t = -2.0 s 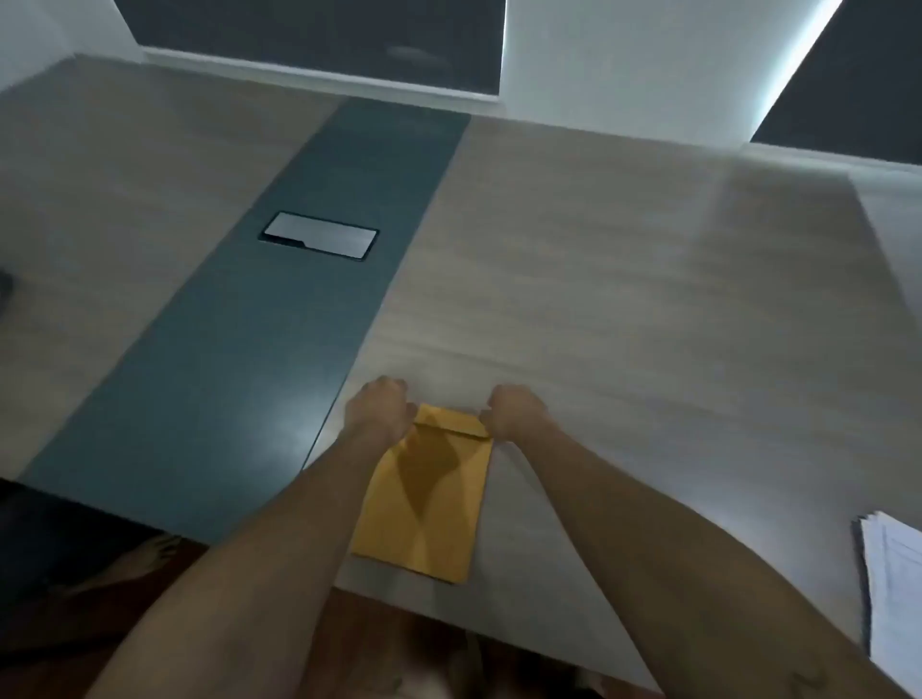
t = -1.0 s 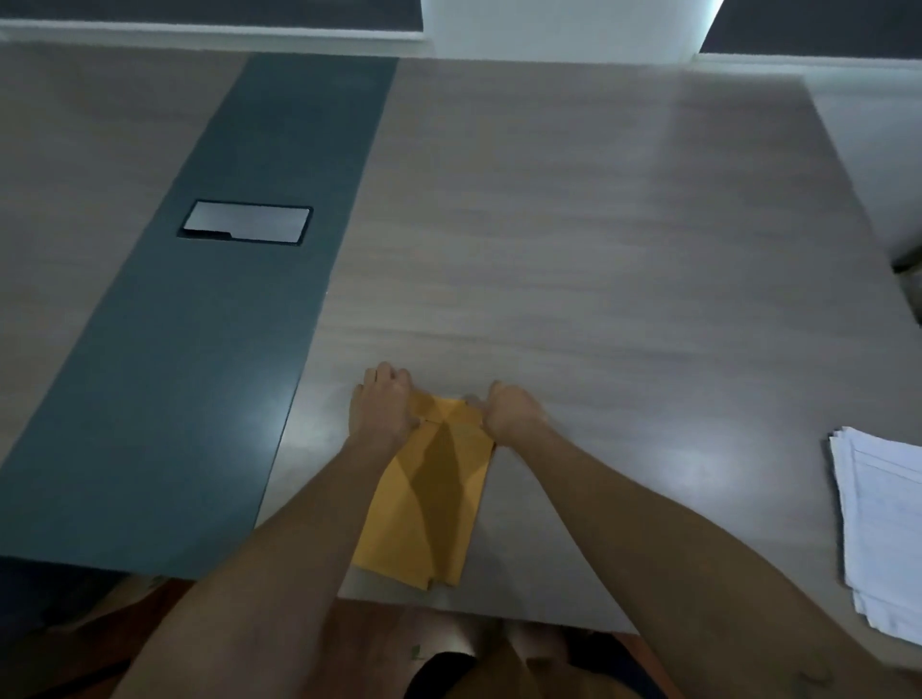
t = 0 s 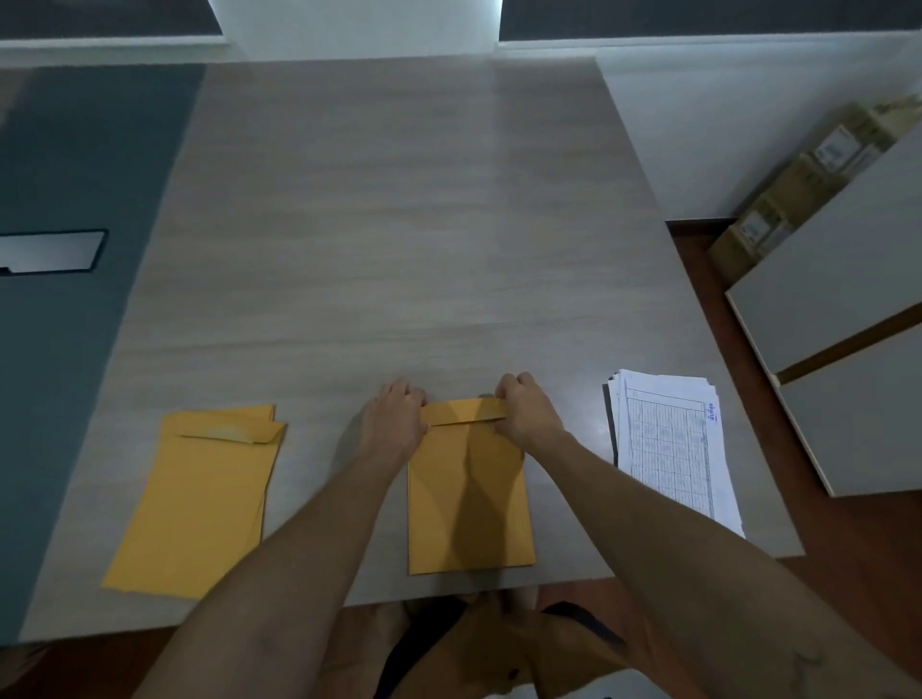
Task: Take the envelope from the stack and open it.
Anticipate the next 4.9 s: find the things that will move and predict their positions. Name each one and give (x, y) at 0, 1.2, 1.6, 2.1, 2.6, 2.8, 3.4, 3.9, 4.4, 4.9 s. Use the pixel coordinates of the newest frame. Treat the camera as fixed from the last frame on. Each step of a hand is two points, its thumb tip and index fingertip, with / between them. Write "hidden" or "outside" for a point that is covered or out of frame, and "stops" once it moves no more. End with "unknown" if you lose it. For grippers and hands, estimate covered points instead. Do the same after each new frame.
yellow paper envelope: (470, 486) (300, 506) (214, 497) (240, 488) (410, 480) (441, 491) (442, 500) (439, 504) (445, 496) (447, 479)
left hand: (428, 419)/(423, 398) (239, 431)/(239, 414) (153, 427)/(152, 408) (194, 414)/(183, 395) (382, 421)/(374, 394) (417, 429)/(411, 404) (422, 433)/(414, 405) (426, 456)/(402, 399) (442, 453)/(420, 402) (538, 437)/(525, 403)
right hand: (498, 421)/(501, 395) (324, 446)/(338, 413) (246, 422)/(250, 413) (276, 407)/(281, 399) (441, 424)/(437, 396) (477, 427)/(470, 404) (492, 430)/(481, 412) (490, 417)/(486, 418) (497, 398)/(492, 396) (596, 391)/(600, 386)

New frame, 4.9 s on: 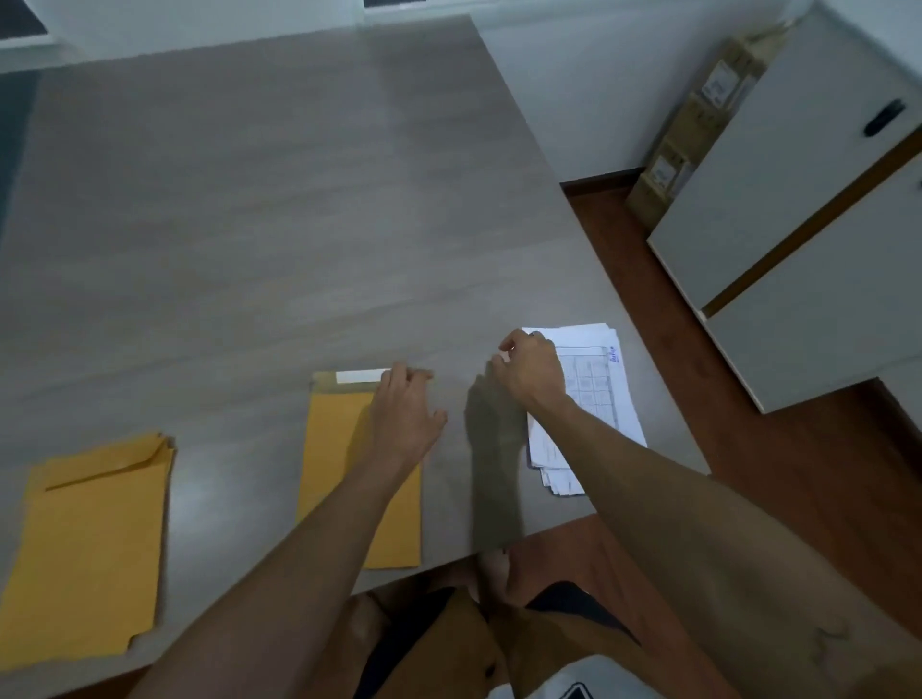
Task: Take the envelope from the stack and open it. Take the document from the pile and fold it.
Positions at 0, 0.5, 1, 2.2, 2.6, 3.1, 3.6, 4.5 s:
white document with printed table: (585, 393) (572, 400) (573, 400) (579, 403) (584, 403) (588, 403) (563, 376) (373, 403)
left hand: (443, 409)/(427, 378) (558, 404)/(533, 393) (552, 395)/(530, 359) (570, 398)/(552, 378) (581, 398)/(562, 353) (591, 385)/(550, 367) (542, 355)/(538, 357) (286, 450)/(289, 430)
right hand: (497, 353)/(504, 348) (591, 409)/(639, 395) (591, 409)/(638, 394) (593, 409)/(636, 394) (593, 410)/(636, 394) (592, 409)/(635, 394) (594, 388)/(630, 377) (388, 413)/(396, 386)

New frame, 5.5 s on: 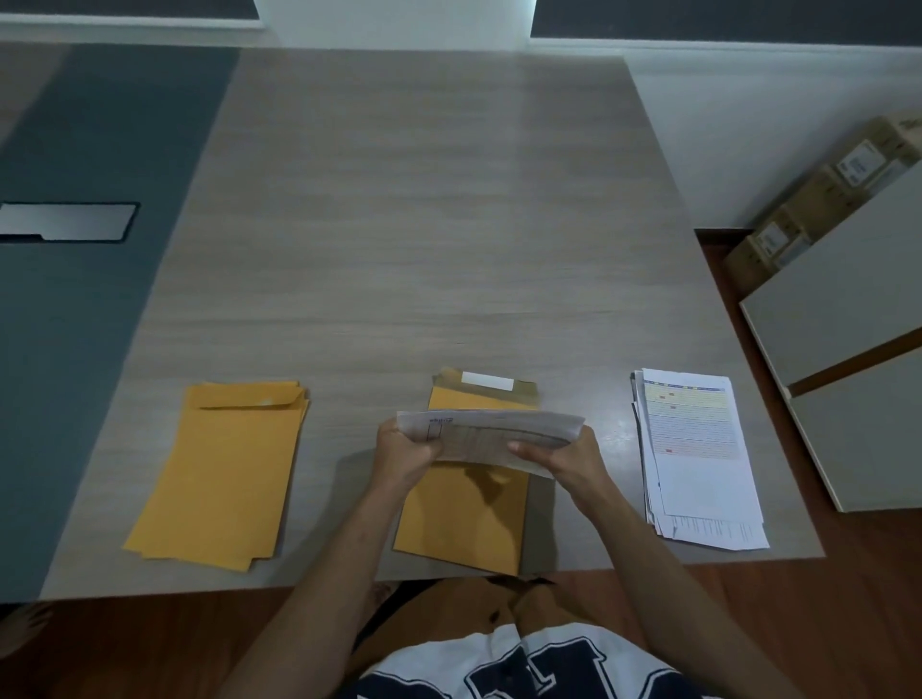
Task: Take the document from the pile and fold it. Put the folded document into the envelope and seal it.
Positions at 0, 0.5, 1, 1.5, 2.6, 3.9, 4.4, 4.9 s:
yellow paper envelope: (468, 487) (485, 480) (437, 471) (420, 460) (431, 444) (438, 453) stops
white document with printed table: (490, 437) (579, 370) (553, 382) (545, 397) (523, 415) hidden hidden hidden
white adhesive backing strip: (487, 380) (487, 380) hidden hidden hidden (526, 424) stops
left hand: (442, 448)/(441, 428) (489, 457)/(462, 379) (443, 458)/(466, 386) (430, 454)/(461, 387) (492, 487)/(481, 367) (504, 462)/(495, 389) (501, 460)/(494, 382) (502, 462)/(494, 382)
right hand: (510, 448)/(524, 425) (600, 377)/(614, 369) (570, 379)/(581, 366) (565, 396)/(561, 380) (504, 409)/(508, 402) (520, 412)/(517, 391) (517, 403)/(521, 397) (516, 401)/(518, 394)

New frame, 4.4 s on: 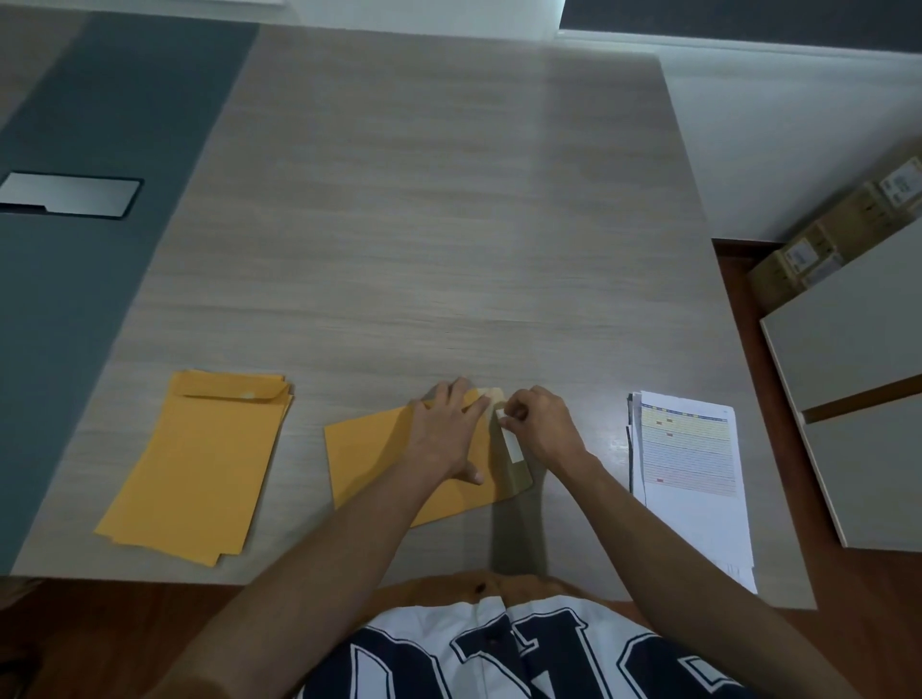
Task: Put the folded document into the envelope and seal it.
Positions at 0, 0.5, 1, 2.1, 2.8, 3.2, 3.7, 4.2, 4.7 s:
yellow paper envelope: (419, 461) (421, 462) (419, 462) (419, 463) (442, 466) (444, 469) (435, 476) stops
white adhesive backing strip: (511, 438) (512, 439) (512, 439) (511, 440) (556, 365) (549, 371) (560, 367) stops
left hand: (483, 475)/(483, 393) (483, 477)/(483, 393) (482, 477)/(482, 394) (481, 478)/(482, 395) (482, 421)/(431, 369) (459, 421)/(420, 377) (431, 421)/(431, 388) (409, 425)/(420, 387) (401, 423)/(419, 387)
right hand: (505, 417)/(509, 411) (504, 415)/(507, 408) (501, 415)/(506, 412) (498, 416)/(504, 413) (584, 362)/(589, 356) (570, 359)/(574, 355) (484, 424)/(475, 393) (437, 429)/(441, 400) (489, 439)/(491, 412)

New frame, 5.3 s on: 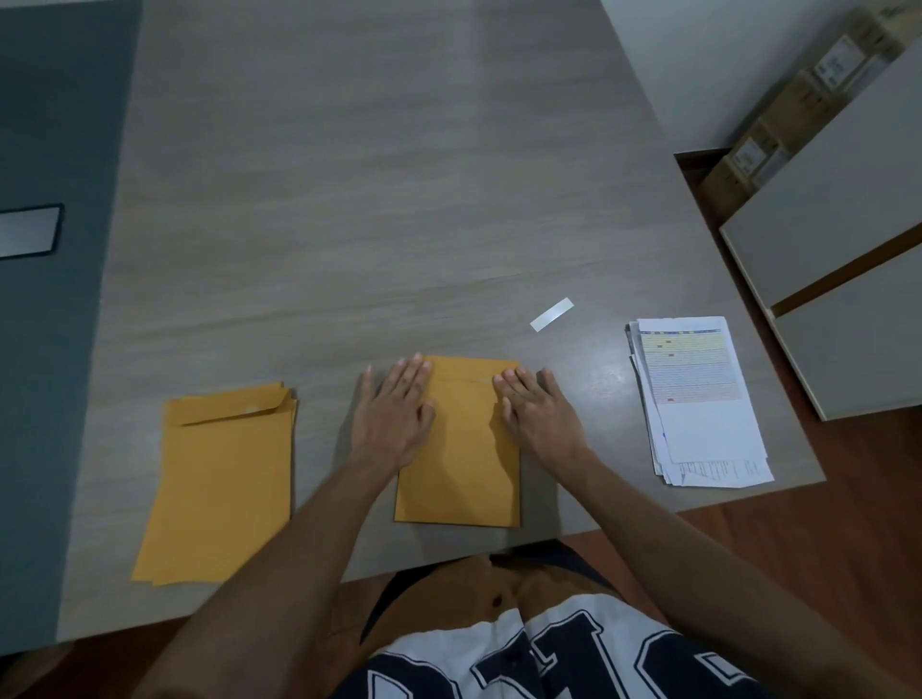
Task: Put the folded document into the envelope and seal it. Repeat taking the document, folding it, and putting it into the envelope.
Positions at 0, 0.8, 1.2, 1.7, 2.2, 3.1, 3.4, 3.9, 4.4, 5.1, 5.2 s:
yellow paper envelope: (462, 441) (454, 376) (437, 309) (437, 293) stops
yellow paper envelope: (219, 483) (219, 483) (219, 483) (219, 483) (219, 483) (421, 480) (420, 480) (414, 484) (408, 476) stops
document with colored table: (699, 396) (699, 396) (699, 396) (699, 396) (699, 396) (699, 396) (699, 396) (699, 396) (699, 396) (673, 395) (674, 396)
left hand: (432, 397)/(425, 356) (445, 416)/(418, 321) (430, 345)/(405, 259) (427, 325)/(410, 253) (359, 367)/(337, 340) (457, 493)/(437, 447) (462, 485)/(442, 441) (467, 436)/(450, 402) (611, 411)/(599, 384) (661, 390)/(649, 381) (661, 389)/(651, 381)
right hand: (506, 400)/(502, 376) (478, 398)/(479, 311) (462, 327)/(464, 253) (458, 310)/(465, 258) (427, 349)/(427, 330) (478, 427)/(476, 409) (498, 418)/(502, 408) (509, 412)/(516, 403) (678, 385)/(697, 374) (709, 401)/(747, 387) (709, 400)/(746, 386)

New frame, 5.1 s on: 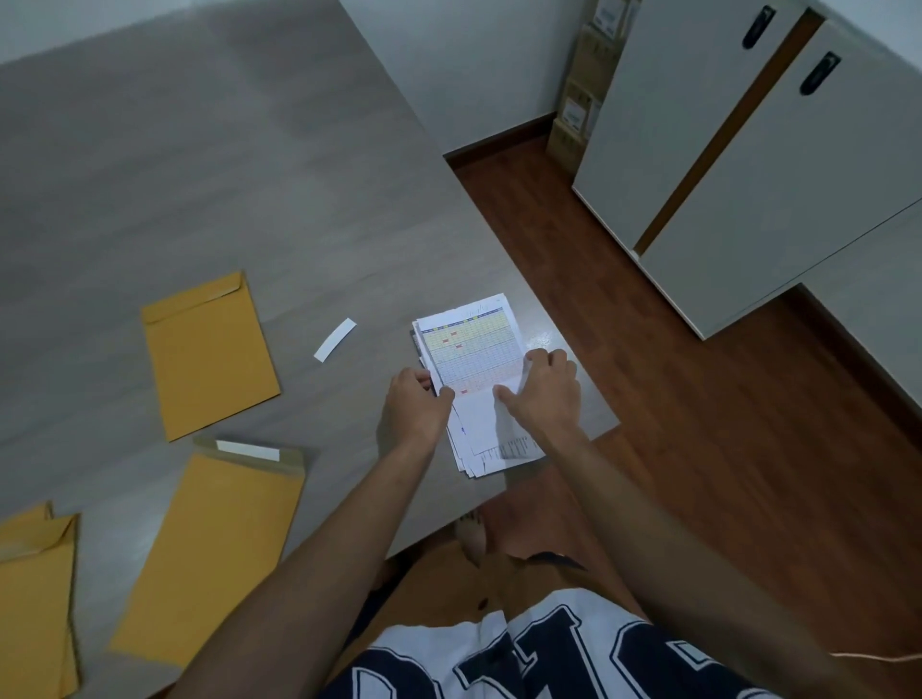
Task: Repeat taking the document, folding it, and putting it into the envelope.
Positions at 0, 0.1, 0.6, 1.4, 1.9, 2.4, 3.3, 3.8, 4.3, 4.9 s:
left hand: (446, 387)/(433, 380) (446, 385)/(433, 381) (449, 382)/(434, 372) (464, 381)/(450, 365) (476, 394)/(446, 359) (474, 392)/(455, 357) (469, 401)/(452, 349) (464, 383)/(422, 338) (457, 382)/(431, 339) (461, 384)/(440, 349)

